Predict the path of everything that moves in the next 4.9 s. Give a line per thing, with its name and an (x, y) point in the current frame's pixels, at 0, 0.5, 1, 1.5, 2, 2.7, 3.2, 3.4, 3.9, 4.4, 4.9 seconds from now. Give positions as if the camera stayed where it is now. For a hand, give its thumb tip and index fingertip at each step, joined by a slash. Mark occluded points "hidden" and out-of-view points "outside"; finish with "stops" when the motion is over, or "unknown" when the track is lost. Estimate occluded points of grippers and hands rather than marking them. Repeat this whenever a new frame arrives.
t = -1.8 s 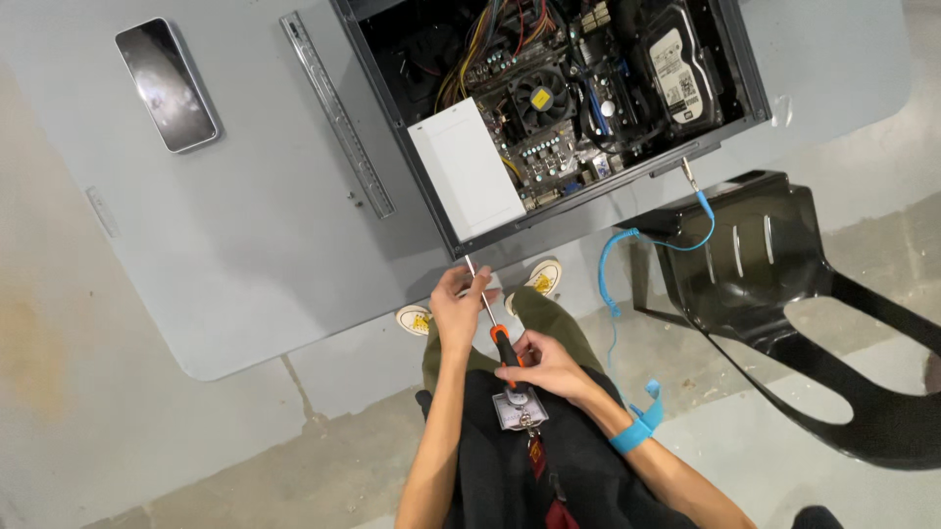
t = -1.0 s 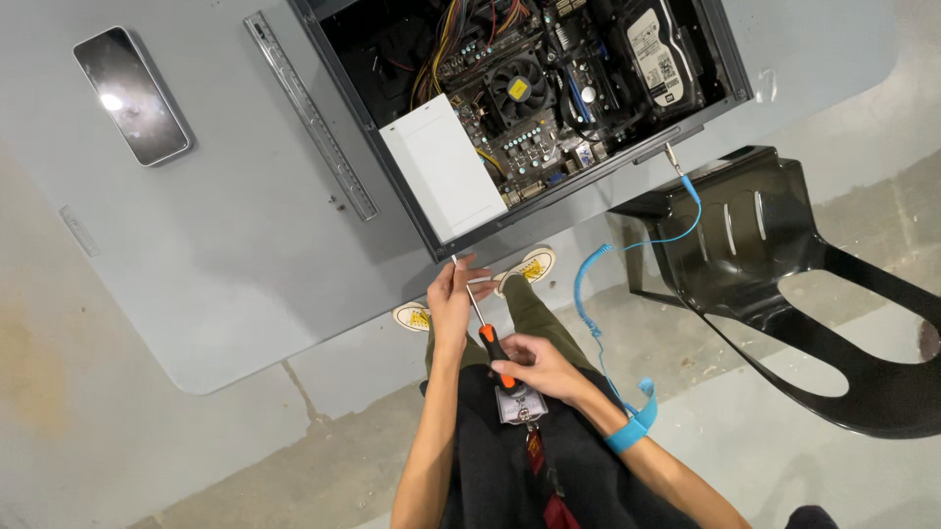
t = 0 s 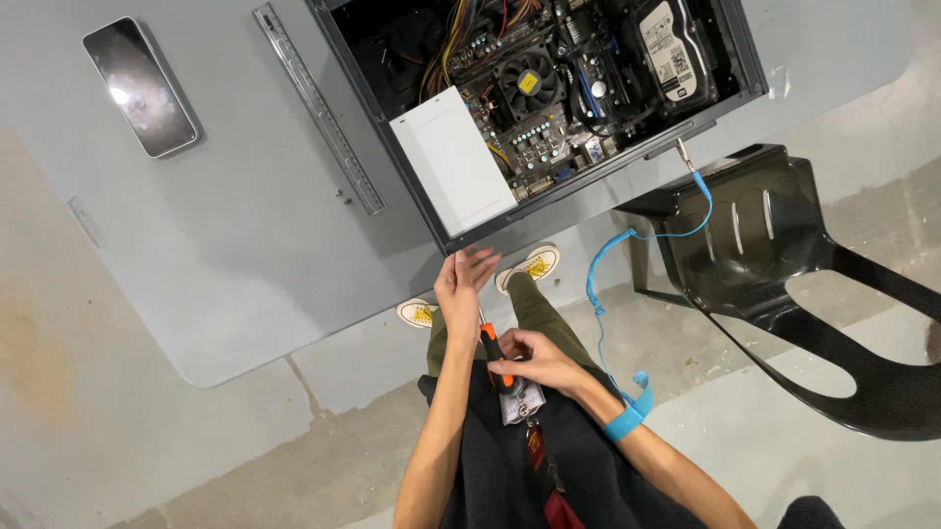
orange and black screwdriver: (485, 325) (492, 319) (498, 316) (502, 314) (515, 316) (548, 321) (580, 331) (638, 327) outside outside outside
left hand: (460, 254)/(473, 242) (461, 241)/(463, 241) (459, 241)/(464, 243) (461, 246)/(461, 248) (460, 249)/(461, 248) (343, 208)/(336, 208) (327, 214)/(329, 207) (309, 218)/(318, 212) (300, 225)/(318, 219) (315, 147)/(338, 150) (494, 118)/(417, 79)
right hand: (491, 366)/(492, 351) (488, 366)/(501, 346) (502, 342)/(500, 336) (504, 332)/(504, 328) (514, 341)/(530, 324) (549, 345)/(563, 329) (589, 347)/(589, 323) (664, 356)/(662, 303) outside (875, 98)/(893, 105) outside

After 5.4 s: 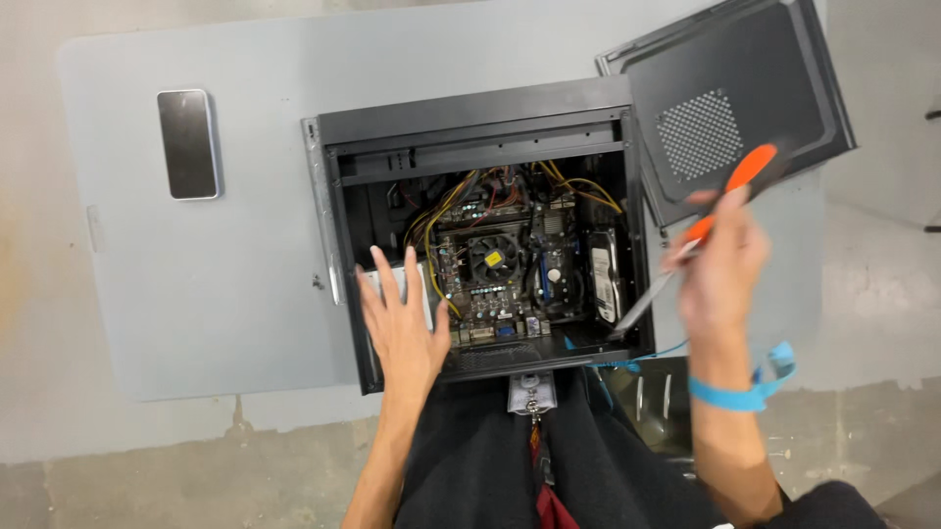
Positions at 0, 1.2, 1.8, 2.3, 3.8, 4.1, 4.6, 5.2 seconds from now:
gray power supply unit: (400, 298) (400, 298) (397, 316) (403, 315) (434, 287) (433, 291) (435, 285) (415, 320)
left hand: (440, 306)/(408, 250) (445, 293)/(405, 247) (430, 285)/(404, 244) (419, 322)/(396, 261) (423, 263)/(425, 174) (408, 232)/(421, 171) (406, 175)/(427, 199) (392, 362)/(365, 197)
right hand: (739, 192)/(692, 204) (635, 222)/(638, 231) (658, 191)/(664, 195) (459, 304)/(478, 263) (456, 285)/(462, 220) (473, 256)/(475, 231) (443, 326)/(490, 223) (414, 307)/(458, 210)

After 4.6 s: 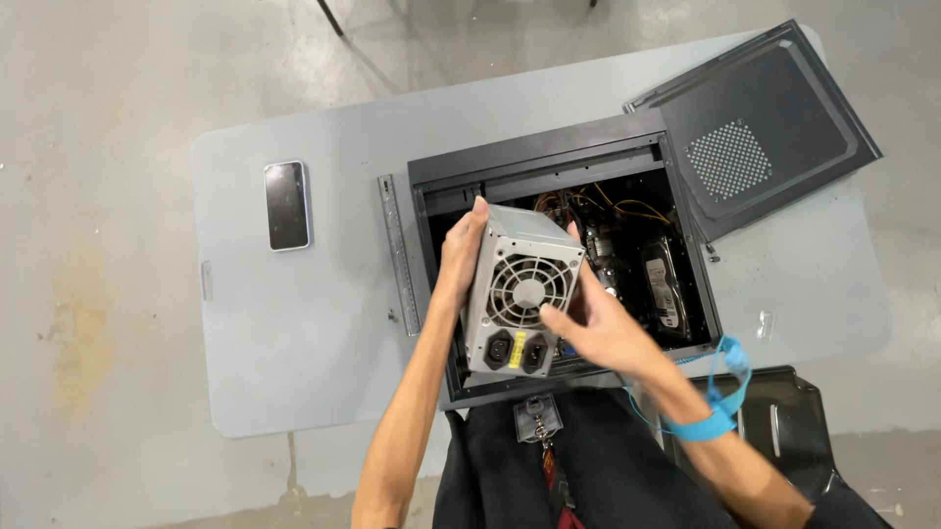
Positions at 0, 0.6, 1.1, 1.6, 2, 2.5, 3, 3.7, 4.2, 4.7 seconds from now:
gray power supply unit: (520, 289) (522, 301) (504, 286) (496, 284) (489, 284) (496, 282) (480, 275) (489, 280) stops
left hand: (488, 202)/(500, 226) (508, 333)/(465, 214) (479, 278)/(438, 211) (474, 274)/(440, 213) (465, 270)/(436, 215) (470, 271)/(439, 221) (457, 268)/(440, 215) stops
right hand: (539, 314)/(569, 227) (523, 286)/(551, 208) (612, 268)/(601, 220) (570, 283)/(516, 265) (583, 251)/(531, 217) (587, 267)/(531, 247) (564, 242)/(584, 241) (576, 233)/(575, 224) (565, 233)/(565, 225) (564, 232)/(561, 225)

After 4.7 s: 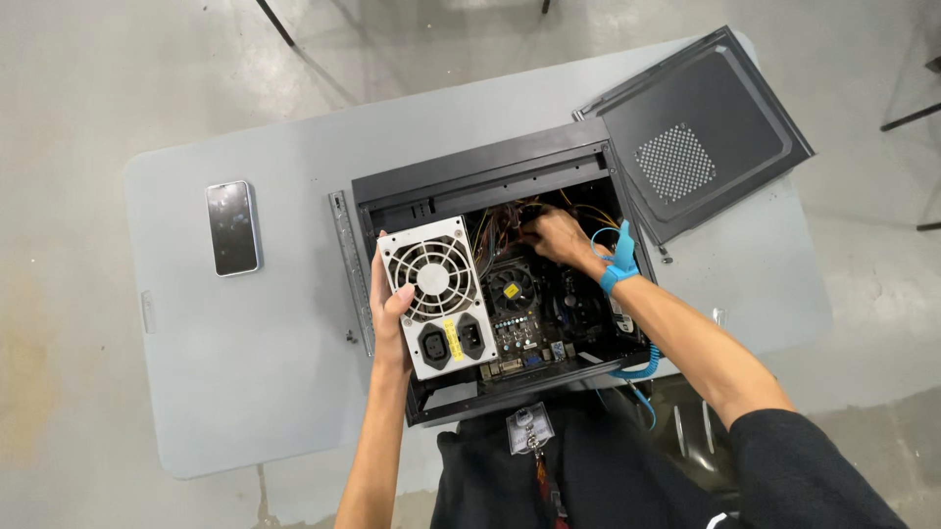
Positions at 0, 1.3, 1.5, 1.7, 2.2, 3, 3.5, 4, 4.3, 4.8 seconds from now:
left hand: (407, 285)/(384, 234) (426, 288)/(390, 232) (418, 284)/(388, 233) (425, 287)/(391, 233) (434, 282)/(398, 231) stops
right hand: (522, 239)/(519, 233) (523, 241)/(533, 235) (524, 246)/(531, 241) (523, 245)/(529, 237) (521, 244)/(528, 238) (522, 249)/(528, 237) (534, 254)/(535, 245) (535, 255)/(517, 226) (535, 254)/(529, 242) (517, 250)/(525, 235)

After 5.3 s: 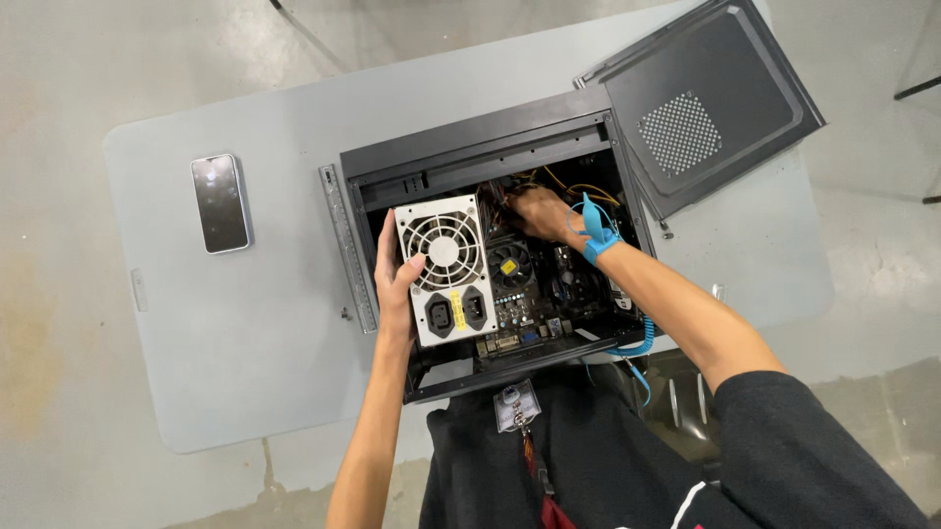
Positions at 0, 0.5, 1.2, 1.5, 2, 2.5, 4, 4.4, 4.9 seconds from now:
gray power supply unit: (447, 270) (444, 270) (428, 297) (434, 308) (429, 288) (418, 283) (427, 281) (427, 285) (422, 293)
left hand: (420, 253)/(389, 206) (425, 255)/(387, 216) (415, 273)/(357, 234) (432, 275)/(388, 261) (397, 328)/(369, 302) (419, 305)/(374, 281) (416, 281)/(402, 308) (418, 284)/(402, 311) (434, 325)/(424, 343)
right hand: (513, 222)/(512, 206) (463, 216)/(456, 222) (436, 307)/(452, 237) (439, 338)/(450, 254) (460, 356)/(456, 282) (468, 373)/(450, 267) (437, 303)/(445, 262) (434, 306)/(445, 265) (439, 317)/(445, 273)

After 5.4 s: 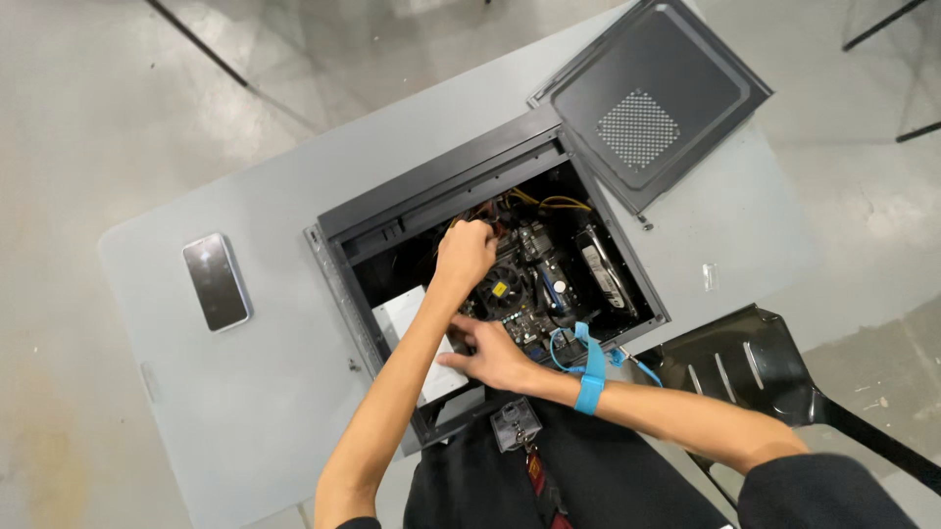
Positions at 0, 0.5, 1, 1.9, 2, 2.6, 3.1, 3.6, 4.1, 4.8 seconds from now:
multicolored power cable bundle: (488, 217) (487, 219) (490, 223) (494, 221) (494, 221) (492, 220) (485, 221) (488, 220) (498, 227) (465, 228)
left hand: (492, 242)/(490, 245) (509, 235)/(491, 234) (504, 237)/(495, 241) (505, 237)/(493, 243) (507, 238)/(495, 244) (509, 234)/(496, 240) (505, 225)/(482, 215) (492, 224)/(486, 224) (443, 221)/(453, 221) (448, 280)/(425, 260)
right hand: (436, 360)/(438, 326) (514, 255)/(520, 250) (511, 257)/(513, 243) (517, 242)/(514, 238) (517, 241)/(514, 237) (514, 243)/(513, 237) (511, 241)/(510, 238) (496, 248)/(495, 234) (506, 242)/(501, 238) (451, 247)/(451, 232)

